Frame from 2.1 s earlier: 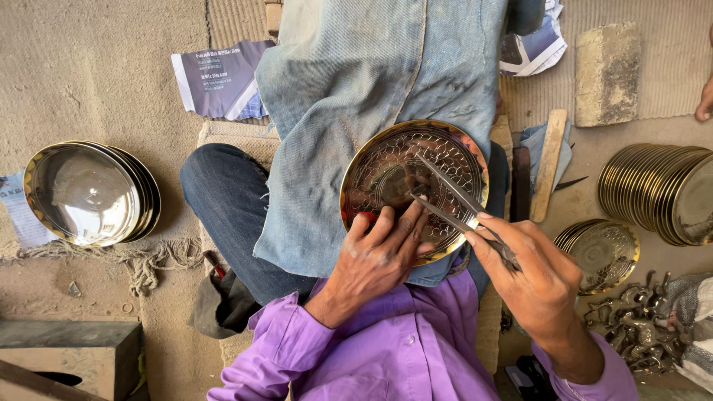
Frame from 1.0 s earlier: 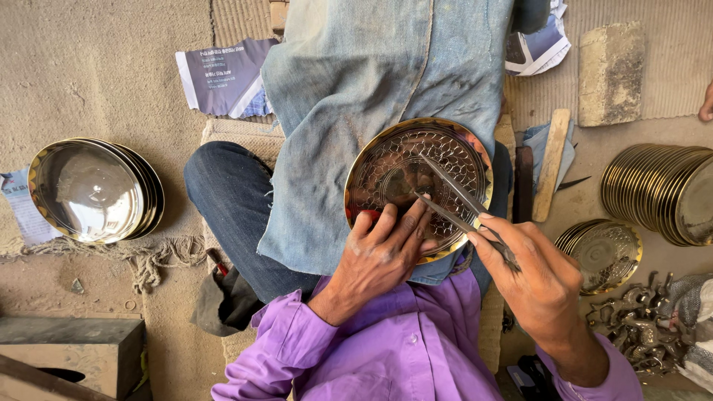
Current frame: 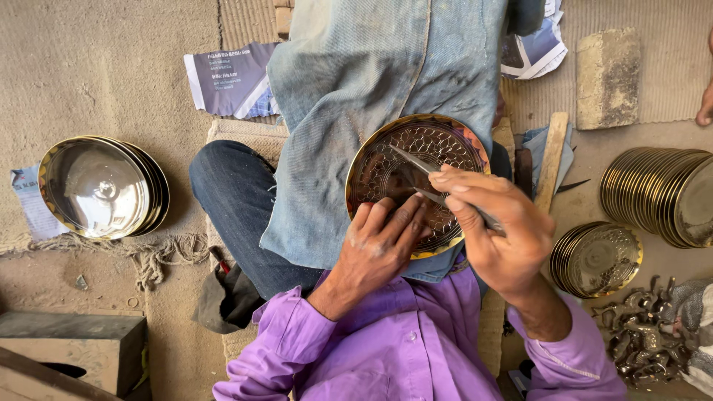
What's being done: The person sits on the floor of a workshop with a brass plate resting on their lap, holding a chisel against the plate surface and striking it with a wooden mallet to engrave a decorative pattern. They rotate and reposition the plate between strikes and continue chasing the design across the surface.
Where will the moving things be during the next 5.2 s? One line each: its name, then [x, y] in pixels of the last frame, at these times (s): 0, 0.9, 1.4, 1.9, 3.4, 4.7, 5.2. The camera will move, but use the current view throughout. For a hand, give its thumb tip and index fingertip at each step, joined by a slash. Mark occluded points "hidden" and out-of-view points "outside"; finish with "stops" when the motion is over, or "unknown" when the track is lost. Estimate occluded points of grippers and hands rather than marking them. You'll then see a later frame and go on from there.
steel divider compass: [451, 193] [466, 170] [464, 168] [461, 167] [459, 171] [464, 172] [470, 175]
left hand: [425, 230]/[423, 201] [435, 199]/[430, 152] [433, 200]/[428, 150] [432, 198]/[427, 149] [373, 171]/[377, 150] [368, 162]/[363, 136] [354, 172]/[358, 138]
right hand: [448, 192]/[457, 185] [475, 164]/[482, 170] [458, 151]/[478, 168] [454, 150]/[475, 168] [451, 152]/[473, 171] [464, 148]/[482, 167] [479, 150]/[491, 165]

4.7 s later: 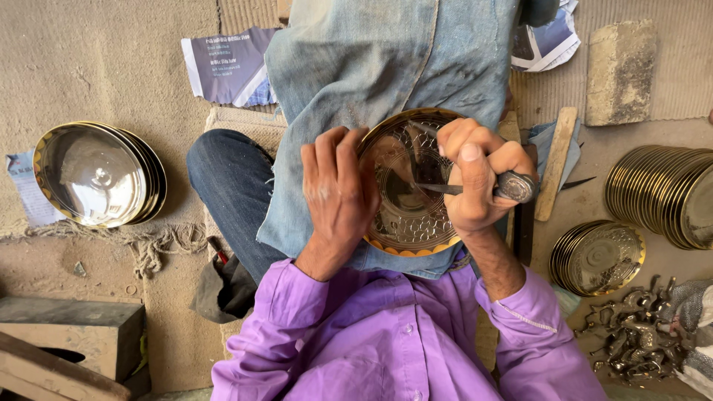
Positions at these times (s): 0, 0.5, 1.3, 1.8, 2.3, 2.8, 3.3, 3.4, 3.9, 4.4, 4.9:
steel divider compass: [468, 172] [474, 174] [459, 198] [429, 176] [437, 189] [446, 203] [464, 230] [465, 230] [467, 223] [444, 195] [442, 172]
left hand: [369, 157]/[365, 130] [355, 167]/[360, 132] [353, 165]/[355, 144] [353, 165]/[356, 143] [353, 166]/[355, 144] [379, 190]/[375, 153] [423, 222]/[432, 191] [421, 217]/[430, 187] [434, 220]/[423, 201] [365, 201]/[340, 163] [354, 168]/[355, 143]
right hand: [470, 146]/[487, 166] [485, 148]/[496, 165] [476, 213]/[450, 193] [430, 177]/[387, 160] [460, 155]/[404, 133] [454, 206]/[412, 190] [432, 237]/[467, 234] [432, 234]/[470, 231] [443, 212]/[467, 221] [428, 194]/[469, 198] [430, 162]/[454, 164]

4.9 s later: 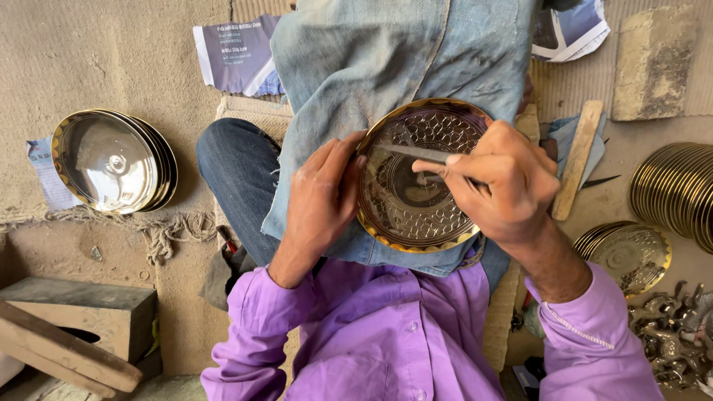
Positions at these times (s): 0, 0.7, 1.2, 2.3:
steel divider compass: [451, 166] [456, 156] [457, 188] [449, 173]
left hand: [361, 160]/[362, 134] [354, 164]/[359, 135] [356, 161]/[355, 134] [398, 188]/[403, 151]
right hand: [439, 155]/[464, 157] [432, 148]/[473, 143] [489, 203]/[492, 178] [475, 218]/[468, 193]

